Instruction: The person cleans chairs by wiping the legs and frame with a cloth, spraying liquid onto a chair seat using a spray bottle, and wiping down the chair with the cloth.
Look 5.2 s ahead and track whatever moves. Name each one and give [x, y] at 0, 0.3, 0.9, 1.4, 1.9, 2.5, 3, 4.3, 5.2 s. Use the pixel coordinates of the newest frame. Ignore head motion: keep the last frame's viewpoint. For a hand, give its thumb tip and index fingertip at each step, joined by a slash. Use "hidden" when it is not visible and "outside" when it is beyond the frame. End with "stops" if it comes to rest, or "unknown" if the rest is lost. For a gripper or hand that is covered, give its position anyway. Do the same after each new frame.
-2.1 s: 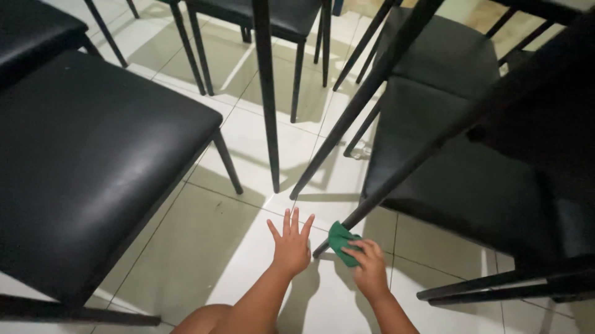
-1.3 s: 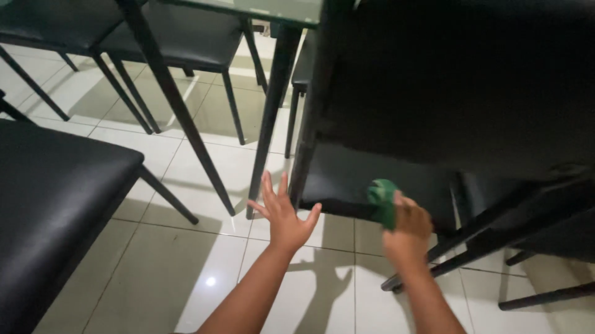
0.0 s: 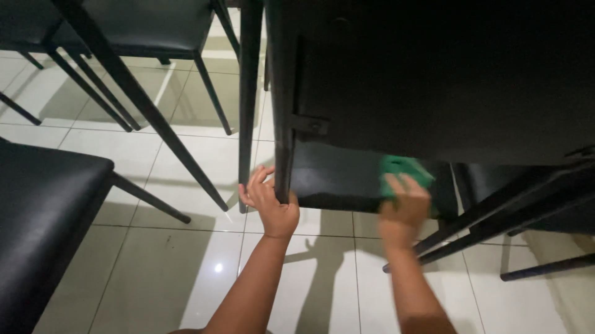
dark green cloth: [405, 178] [315, 187] [423, 214] [452, 219] [416, 257] [431, 261] [399, 305] [346, 149] [335, 171]
left hand: [286, 191]/[283, 178] [291, 188]/[282, 178] [287, 191]/[280, 178] [284, 191]/[277, 172] [287, 194]/[269, 178] [396, 227]/[427, 200] [392, 251]/[419, 218] [253, 257]/[248, 226] [296, 148]/[290, 137]
right hand: [391, 198]/[387, 176] [306, 213]/[297, 193] [431, 249]/[412, 227] [435, 242]/[440, 221] [426, 271]/[423, 257] [434, 266]/[440, 258] [389, 273]/[390, 268] [316, 189]/[331, 160] [333, 211]/[317, 177]

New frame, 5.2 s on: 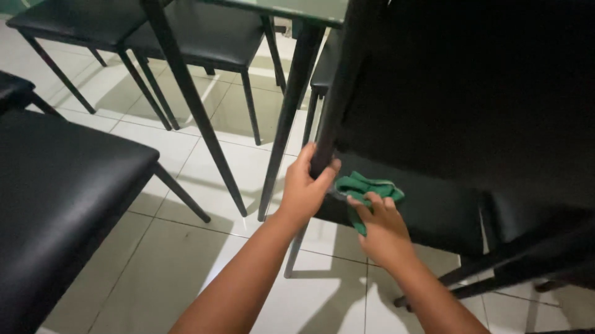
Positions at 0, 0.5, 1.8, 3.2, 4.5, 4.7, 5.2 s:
dark green cloth: [367, 193] [355, 234] [202, 103] outside stops
spray bottle with blue liquid: hidden outside outside outside outside outside [182, 171]
black padded chair: [56, 199] [56, 199] [56, 199] [92, 187] [107, 194] [102, 205] [40, 200]
left hand: [336, 167]/[330, 157] [323, 157]/[316, 141] unknown
right hand: [361, 233]/[349, 197] [371, 221]/[345, 205] outside outside outside outside [169, 191]/[133, 174]

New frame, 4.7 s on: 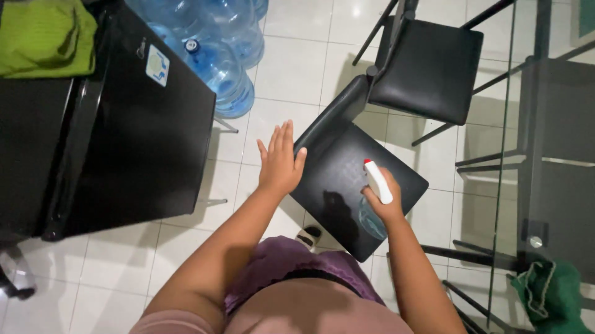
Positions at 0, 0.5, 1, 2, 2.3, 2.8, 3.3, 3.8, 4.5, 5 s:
dark green cloth: [553, 297] [553, 297] [553, 297] [553, 297] [553, 297] [523, 251] [446, 277] [412, 252] [411, 233] [402, 207]
spray bottle with blue liquid: [376, 199] [370, 235] [373, 241] outside outside stops
black padded chair: [355, 186] [353, 164] [354, 157] [374, 171] stops
left hand: [303, 150]/[288, 122] [298, 132]/[287, 102] [293, 118]/[282, 90] [390, 228]/[408, 208] [405, 253]/[424, 239] [428, 262]/[450, 245] [444, 239]/[449, 229] [372, 193]/[373, 186] [346, 212]/[351, 207] [363, 203]/[359, 194]
right hand: [365, 189]/[368, 171] [363, 221]/[368, 205] [364, 226]/[369, 216] outside outside [532, 283]/[547, 266] [466, 288]/[483, 273] [478, 272]/[488, 246] [484, 254]/[496, 235] [439, 230]/[441, 238]

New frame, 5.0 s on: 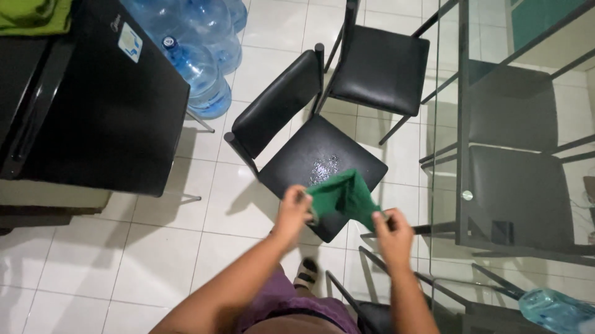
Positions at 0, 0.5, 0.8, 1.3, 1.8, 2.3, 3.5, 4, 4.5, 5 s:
dark green cloth: [344, 198] [337, 209] [327, 204] [269, 173] [306, 135] [330, 114] [289, 147] [281, 154] [317, 83] [295, 111]
black padded chair: [321, 169] [321, 169] [321, 169] [322, 168] [318, 153] [314, 159] [319, 157] [318, 159] [308, 161] [319, 156]
left hand: [309, 196]/[306, 190] [327, 196]/[334, 193] [333, 195]/[338, 189] [266, 128]/[259, 105] [272, 135]/[275, 111] [270, 134]/[268, 110] [267, 126]/[262, 106] [268, 127]/[262, 104] [268, 124]/[259, 104] [273, 127]/[260, 104]
right hand: [377, 214]/[379, 221] [354, 217]/[352, 203] [340, 195]/[327, 193] [264, 165]/[280, 151] [299, 128]/[285, 123] [326, 105]/[316, 104] [285, 134]/[275, 134] [276, 135]/[292, 121] [315, 74]/[328, 57] [293, 100]/[311, 83]

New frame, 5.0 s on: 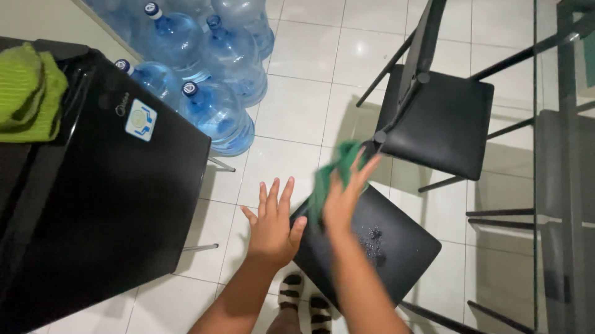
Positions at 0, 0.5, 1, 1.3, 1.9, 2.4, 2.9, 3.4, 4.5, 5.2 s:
dark green cloth: [335, 178] [316, 233] [385, 146] [368, 177] [375, 173] [378, 155] [324, 236] [303, 245] [332, 221] [280, 248]
black padded chair: [367, 249] [372, 249] [376, 251] [371, 250] [374, 252] [371, 250] [370, 249] [362, 253] [345, 270] [343, 274]
left hand: [306, 216]/[290, 181] [303, 215]/[287, 180] [305, 217]/[289, 184] [304, 218]/[288, 185] [310, 216]/[292, 183] [307, 216]/[289, 183] [306, 213]/[287, 182] [297, 208]/[287, 180] [286, 206]/[282, 178] [240, 189]/[246, 171]
right hand: [335, 173]/[360, 152] [299, 235]/[314, 218] [377, 153]/[390, 144] [364, 179]/[378, 172] [360, 178]/[378, 168] [364, 169]/[383, 151] [339, 237]/[339, 216] [297, 258]/[304, 237] [344, 234]/[346, 210] [276, 277]/[271, 249]

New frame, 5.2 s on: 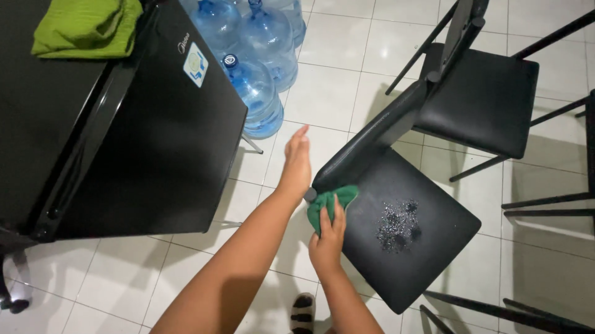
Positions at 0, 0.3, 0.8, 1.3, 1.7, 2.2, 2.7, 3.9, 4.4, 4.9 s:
dark green cloth: [330, 204] [351, 203] [328, 200] [359, 162] [333, 199] [352, 160] [322, 216] [368, 153] [334, 201] [351, 158]
black padded chair: [398, 227] [394, 221] [389, 213] [392, 219] stops
left hand: [305, 139]/[307, 125] [317, 141]/[310, 126] [320, 138]/[312, 122] [315, 138]/[309, 121] [316, 138]/[309, 122] [316, 138]/[310, 121] [322, 141]/[312, 123] [322, 146]/[314, 129] stops
right hand: [322, 232]/[322, 203] [353, 226]/[356, 192] [322, 223]/[323, 204] [340, 192]/[340, 156] [334, 218]/[336, 190] [337, 187]/[337, 151] [328, 229]/[330, 207] [358, 184]/[363, 153] [329, 219]/[336, 198] [340, 190]/[346, 158]

